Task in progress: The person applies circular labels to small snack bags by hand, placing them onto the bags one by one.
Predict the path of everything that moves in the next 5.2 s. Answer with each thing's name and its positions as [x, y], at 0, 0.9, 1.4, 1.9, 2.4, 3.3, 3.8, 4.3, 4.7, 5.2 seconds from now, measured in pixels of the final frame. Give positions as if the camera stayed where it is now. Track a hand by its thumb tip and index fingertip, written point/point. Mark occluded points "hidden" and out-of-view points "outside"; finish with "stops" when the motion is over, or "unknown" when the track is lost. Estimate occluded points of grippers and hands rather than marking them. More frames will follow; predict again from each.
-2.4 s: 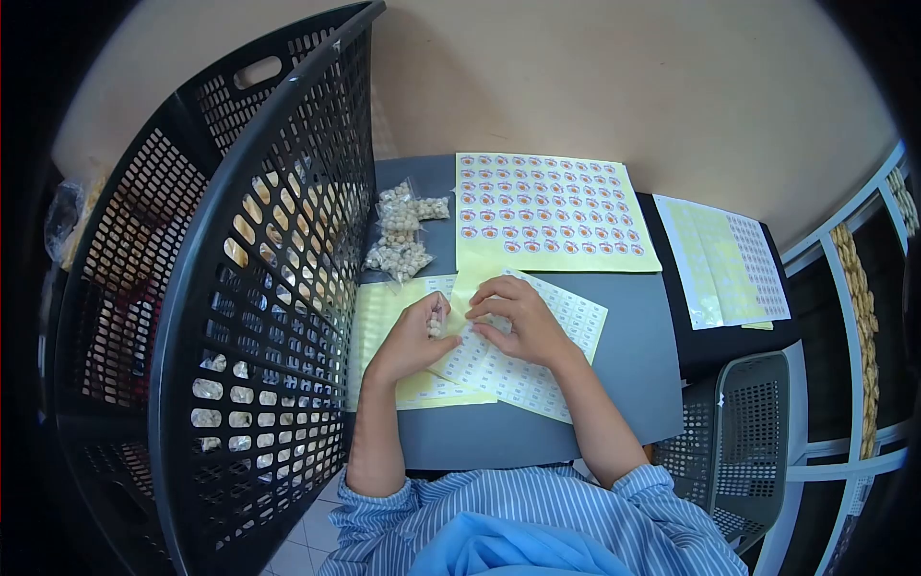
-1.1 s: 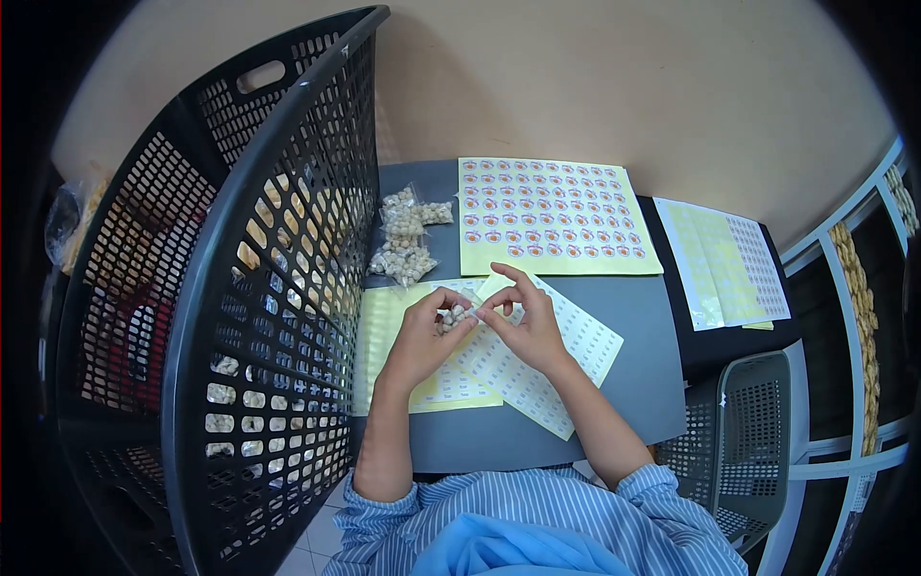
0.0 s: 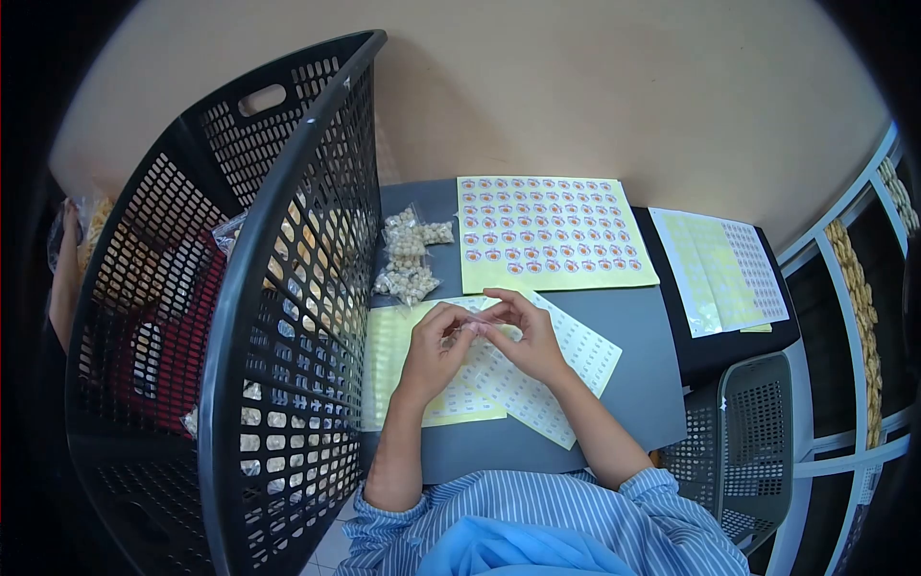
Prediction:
small clear bag of white snacks: [417, 287] [424, 279] [449, 320] [509, 330] [506, 330] [426, 379] [440, 379] [449, 372] [435, 360] [489, 343]
yellow sheet of small white labels, mostly full: [541, 363] [541, 363] [541, 363] [541, 363] [541, 363] [541, 358] [543, 351] [554, 352] [543, 327] [568, 323]
left hand: [473, 328]/[474, 323] [406, 305]/[405, 299] [433, 303]/[416, 282] [506, 330]/[489, 289] [490, 319]/[475, 282] [471, 346]/[474, 335] [479, 363]/[483, 312] [480, 361]/[475, 297] [458, 344]/[443, 289] [489, 330]/[463, 283]
right hand: [482, 328]/[485, 293] [729, 433]/[728, 437] [749, 394]/[755, 390] [522, 330]/[523, 316] [519, 328]/[522, 316] [503, 362]/[502, 307] [510, 343]/[502, 326] [513, 346]/[511, 335] [516, 344]/[516, 335] [519, 326]/[525, 301]

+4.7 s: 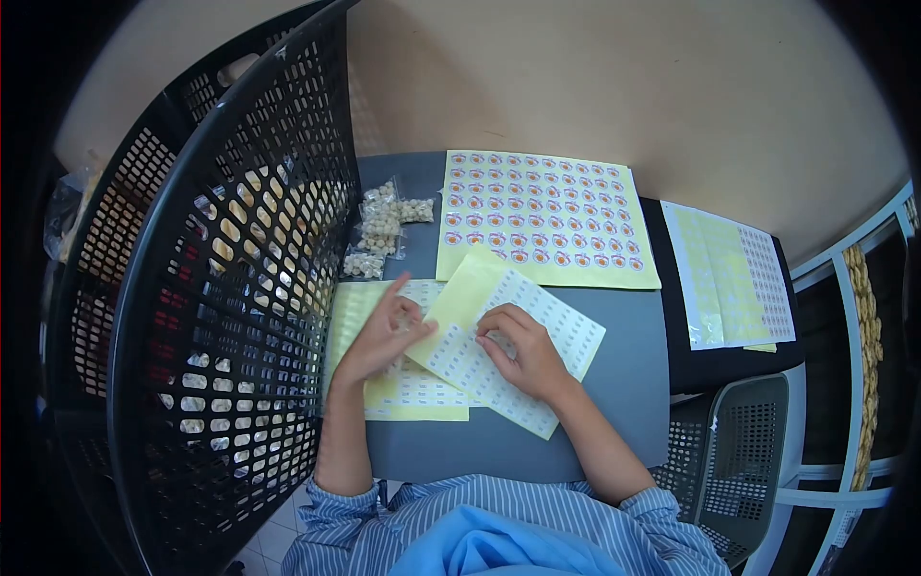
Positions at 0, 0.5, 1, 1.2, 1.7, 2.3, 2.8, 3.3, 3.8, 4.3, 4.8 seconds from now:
small clear bag of white snacks: [396, 353] [452, 342] [472, 330] [464, 329] [467, 338] [466, 343] [463, 339] [462, 342] [461, 342] [464, 343] [454, 338]
yellow sheet of small white labels, mostly full: [505, 337] [522, 353] stops
left hand: [423, 337]/[413, 275] [454, 327]/[432, 270] [487, 346]/[483, 319] [480, 345]/[477, 315] [483, 354]/[483, 322] [485, 361]/[487, 330] [482, 355]/[482, 324] [479, 357]/[480, 329] [482, 357]/[483, 330] [483, 356]/[484, 329] [477, 339]/[473, 326]
right hand: [483, 345]/[484, 335] [485, 328]/[495, 300] [502, 319]/[522, 280] [501, 318]/[516, 284] [497, 339]/[500, 333] [493, 346]/[498, 337] [500, 339]/[502, 324] [494, 343]/[496, 338] [491, 347]/[492, 334] [490, 342]/[504, 285] [484, 345]/[497, 292]

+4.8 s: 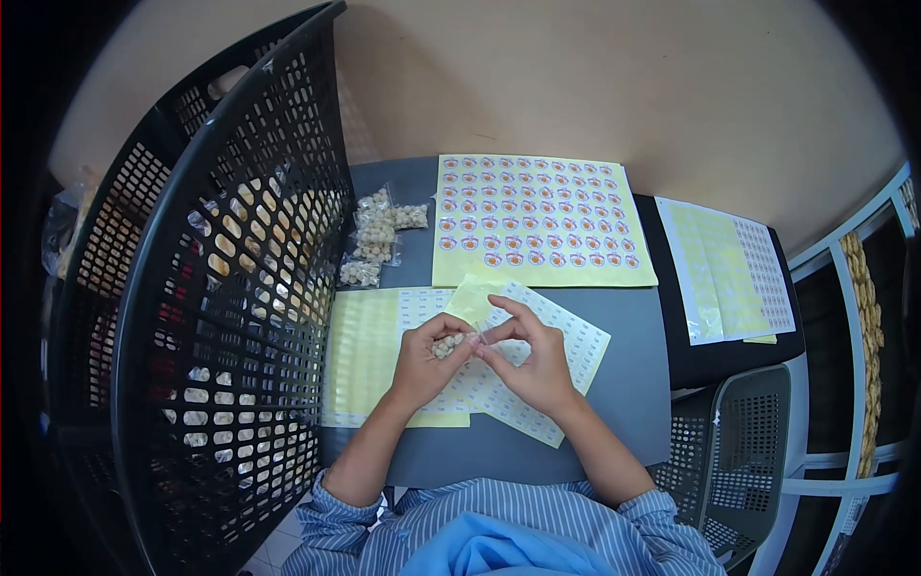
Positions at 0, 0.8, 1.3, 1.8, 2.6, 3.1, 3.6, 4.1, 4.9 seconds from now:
small clear bag of white snacks: [360, 274] [360, 274] [367, 285] [471, 312] [465, 346] [466, 335] [443, 338] [423, 340] hidden
yellow sheet of small white labels, mostly full: [522, 357] [522, 357] [522, 357] [522, 357] [522, 357] [522, 357] [514, 358] [519, 365] [500, 386]
left hand: [475, 343]/[470, 330] [390, 300]/[373, 274] [381, 292]/[378, 280] [443, 325]/[445, 308] [464, 335]/[465, 331] [453, 328]/[464, 322] [411, 319]/[420, 329] [444, 348]/[418, 340] [470, 352]/[467, 329]
right hand: [482, 349]/[493, 296] [723, 458]/[726, 455] [761, 389]/[767, 383] [491, 316]/[492, 296] [477, 334]/[478, 327] [486, 327]/[489, 325] [477, 371]/[479, 312] [475, 377]/[494, 302] [488, 347]/[497, 305]

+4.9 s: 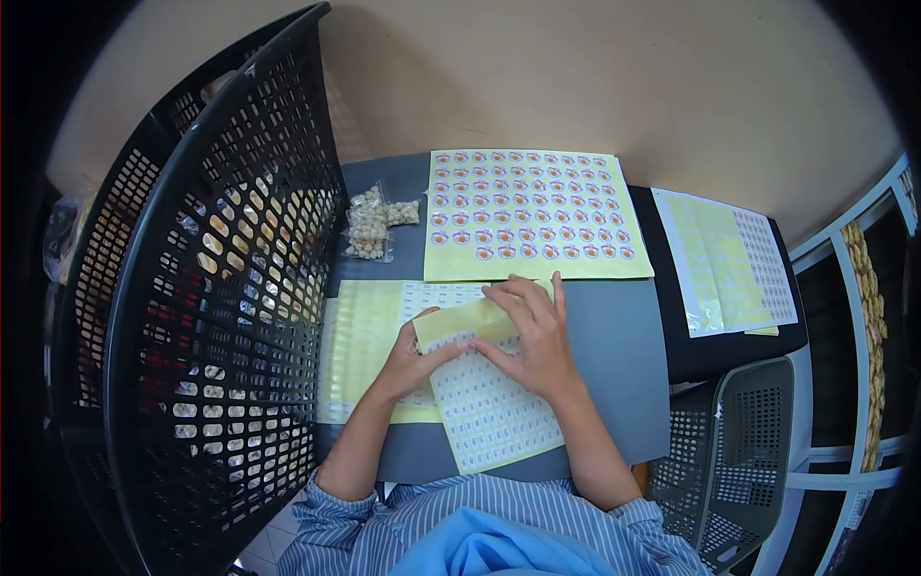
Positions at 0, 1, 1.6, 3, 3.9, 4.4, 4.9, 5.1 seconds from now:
small clear bag of white snacks: hidden hidden hidden [450, 319] [457, 349] [454, 347] [451, 344] [446, 333]
yellow sheet of small white labels, mostly full: [492, 380] [494, 377] [492, 377] [555, 334] stops
left hand: [461, 346]/[458, 323] [458, 332]/[456, 318] [457, 329]/[458, 317] [456, 331]/[450, 306] [468, 353]/[475, 340] [470, 354]/[478, 340] [469, 350]/[473, 334] [458, 334]/[462, 328]
right hand: [478, 340]/[486, 297] [478, 336]/[480, 327] [480, 333]/[481, 327] [524, 310]/[525, 301] [484, 339]/[487, 337] [483, 344]/[484, 337] [478, 336]/[484, 287] [472, 337]/[480, 287]

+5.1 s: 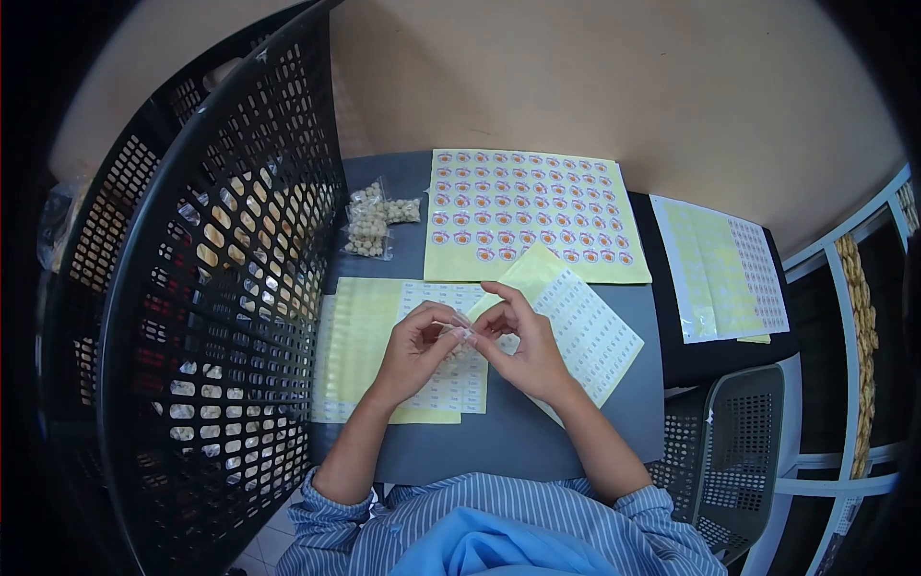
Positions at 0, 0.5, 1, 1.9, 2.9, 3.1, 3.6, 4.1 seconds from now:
small clear bag of white snacks: [448, 334] [694, 306] hidden hidden hidden hidden hidden hidden
small clear bag of white snacks: [368, 228] [368, 228] [368, 228] [455, 313] [479, 336] [475, 333] [475, 338] [487, 339]
left hand: [460, 336]/[463, 329] [410, 302]/[397, 274] [399, 292]/[387, 261] [436, 295]/[411, 258] [490, 336]/[483, 327] [487, 334]/[481, 320] [481, 328]/[480, 319] [473, 329]/[474, 331]
right hand: [475, 339]/[483, 289] [715, 319]/[724, 297] [712, 450]/[715, 452] [755, 359]/[763, 351] [498, 321]/[513, 286] [498, 327]/[514, 283] [487, 333]/[489, 318] [502, 330]/[500, 324]

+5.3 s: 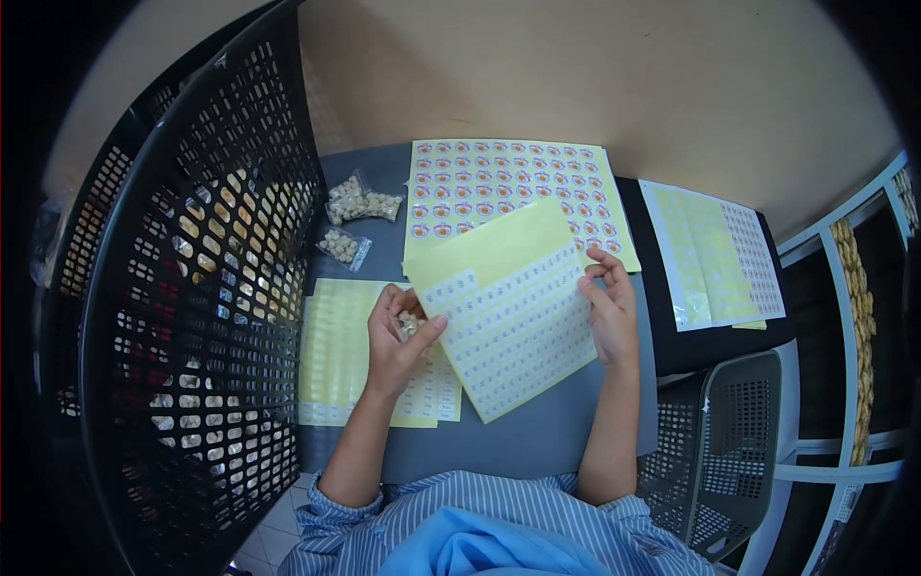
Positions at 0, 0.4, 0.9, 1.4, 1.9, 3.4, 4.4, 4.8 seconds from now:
small clear bag of white snacks: [412, 324] [430, 337] [438, 343] [437, 343] [417, 315] [463, 329] [460, 326] [704, 292]
yellow sheet of small white labels, mostly full: [509, 310] [504, 350] [507, 355] [506, 356] [512, 359] [515, 373] stops
left hand: [441, 317]/[413, 309] [472, 338]/[459, 299] [476, 343]/[466, 304] [476, 345]/[465, 306] [424, 314]/[402, 295] [474, 331]/[469, 307] [483, 342]/[467, 306] [412, 305]/[384, 270]
right hand: [582, 281]/[587, 251] [509, 310]/[506, 289] [498, 317]/[494, 306] [497, 314]/[496, 308] [516, 308]/[515, 300] [497, 331]/[502, 330] [489, 331]/[505, 281] [719, 313]/[745, 295]

